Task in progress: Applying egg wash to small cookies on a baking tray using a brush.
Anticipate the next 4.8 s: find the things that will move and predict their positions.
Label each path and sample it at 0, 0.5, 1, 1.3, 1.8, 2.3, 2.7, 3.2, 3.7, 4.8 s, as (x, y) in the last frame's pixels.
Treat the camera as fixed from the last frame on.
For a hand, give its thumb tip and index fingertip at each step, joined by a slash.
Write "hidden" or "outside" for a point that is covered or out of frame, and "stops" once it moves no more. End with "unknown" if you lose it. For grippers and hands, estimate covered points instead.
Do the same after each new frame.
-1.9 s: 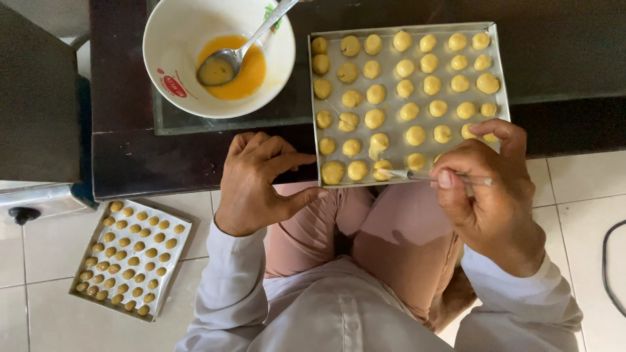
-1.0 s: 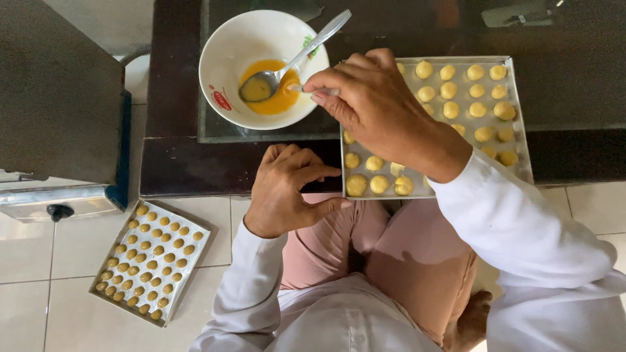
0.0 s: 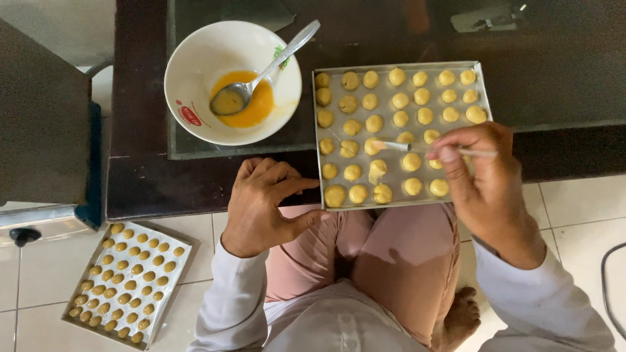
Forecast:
small brush with clear handle: (434, 150) (422, 170) (414, 156) (429, 135) (424, 119) (425, 110) (427, 113) (433, 95) (414, 89) (412, 59)
left hand: (330, 213)/(318, 184) (330, 215)/(318, 184) (329, 213)/(316, 185) (329, 216)/(317, 183) (329, 214)/(317, 183) (330, 215)/(319, 183) (332, 216)/(311, 183) (359, 238)/(362, 227) (373, 230)/(377, 219) (373, 231)/(374, 222)
right hand: (446, 149)/(437, 151) (429, 179)/(422, 176) (418, 155)/(417, 154) (439, 134)/(436, 130) (431, 123)/(428, 122) (432, 111)/(432, 109) (436, 113)/(433, 109) (444, 94)/(440, 92) (413, 93)/(405, 92) (414, 53)/(418, 58)

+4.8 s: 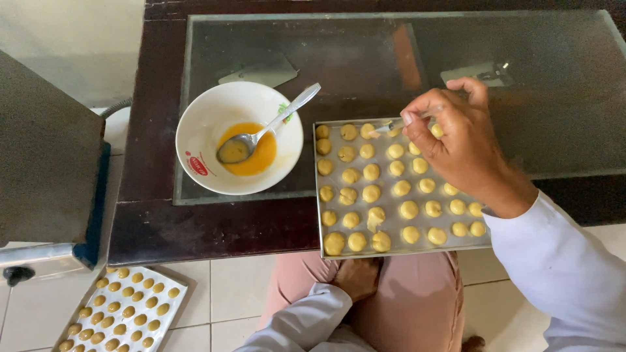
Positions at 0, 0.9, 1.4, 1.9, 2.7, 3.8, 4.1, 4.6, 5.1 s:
small brush with clear handle: (406, 120) (398, 117) (401, 107) (299, 136) (454, 105) (467, 116) (444, 146) (460, 128) (448, 145)
right hand: (408, 116)/(411, 119) (398, 109)/(403, 114) (408, 100)/(409, 106) (292, 139)/(296, 137) (465, 92)/(455, 99) (482, 107)/(471, 111) (448, 149)/(440, 149) (477, 119)/(464, 123) (449, 145)/(451, 147)

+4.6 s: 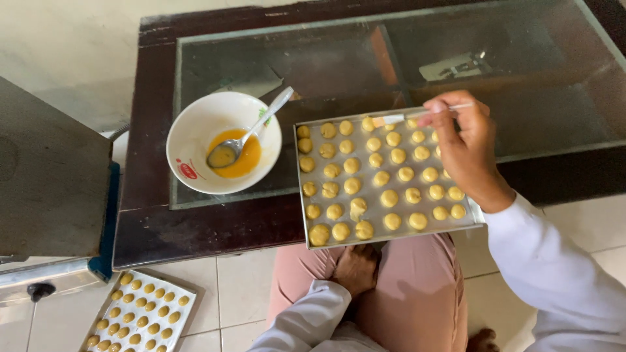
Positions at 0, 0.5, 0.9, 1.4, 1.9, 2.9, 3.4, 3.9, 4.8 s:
small brush with clear handle: (424, 113) (415, 131) (394, 172) (424, 132) (403, 170) (411, 137) (406, 138) (419, 116) (435, 117)
right hand: (436, 103)/(428, 109) (415, 130)/(418, 133) (396, 182)/(396, 184) (439, 119)/(431, 127) (404, 178)/(403, 177) (424, 130)/(419, 130) (413, 134)/(408, 132) (433, 99)/(427, 105) (447, 101)/(450, 107)

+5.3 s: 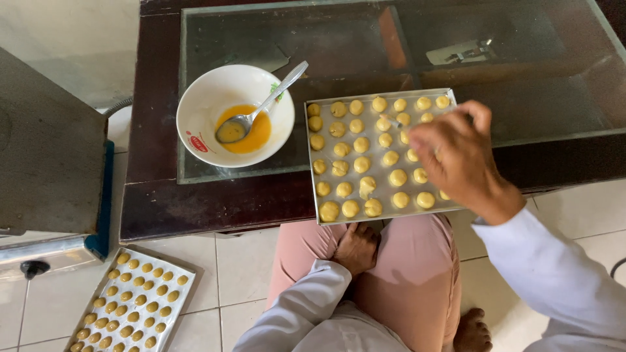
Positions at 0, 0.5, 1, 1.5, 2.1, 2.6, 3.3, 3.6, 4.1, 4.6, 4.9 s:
small brush with clear handle: (417, 140) (435, 116) (367, 113) (321, 98) (455, 127) (436, 158) (445, 149) (435, 148) (433, 188) (444, 158) (450, 146)
right hand: (412, 140)/(412, 138) (453, 109)/(451, 110) (379, 118)/(375, 114) (329, 84)/(327, 87) (471, 115)/(460, 121) (444, 163)/(435, 160) (458, 142)/(449, 147) (444, 143)/(436, 144) (448, 204)/(440, 198) (461, 146)/(456, 148) (474, 132)/(466, 136)

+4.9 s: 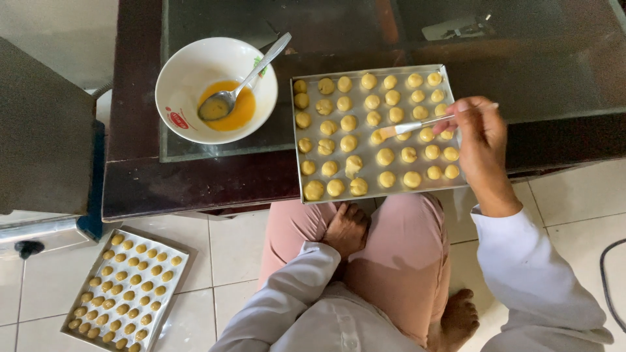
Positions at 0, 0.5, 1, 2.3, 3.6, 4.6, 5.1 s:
small brush with clear handle: (437, 120) (400, 159) (432, 143) (422, 86) (440, 133) (435, 171) (448, 150)
right hand: (461, 105)/(454, 109) (403, 165)/(401, 165) (452, 138)/(442, 141) (441, 72)/(438, 78) (457, 130)/(447, 130) (448, 166)/(437, 176) (463, 146)/(451, 153)

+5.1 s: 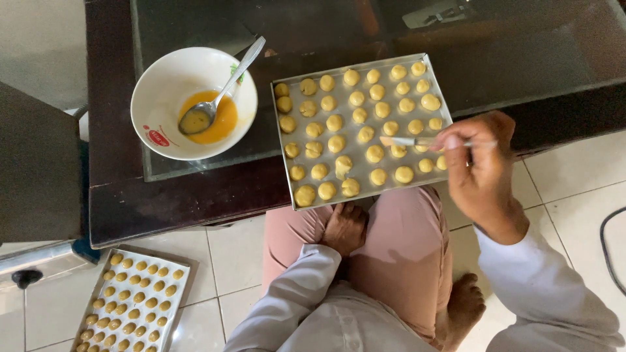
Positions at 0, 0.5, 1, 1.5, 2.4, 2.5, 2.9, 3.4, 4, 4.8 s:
small brush with clear handle: (438, 143) (416, 184) (441, 129) (422, 201) (414, 209) (417, 207) (441, 203) (408, 214) (446, 164) (233, 98)
right hand: (453, 138)/(441, 145) (420, 198)/(417, 191) (465, 114)/(450, 122) (432, 211)/(424, 206) (424, 225)/(416, 219) (423, 219)/(419, 218) (465, 208)/(448, 203) (415, 238)/(410, 228) (472, 152)/(461, 159) (223, 92)/(231, 92)

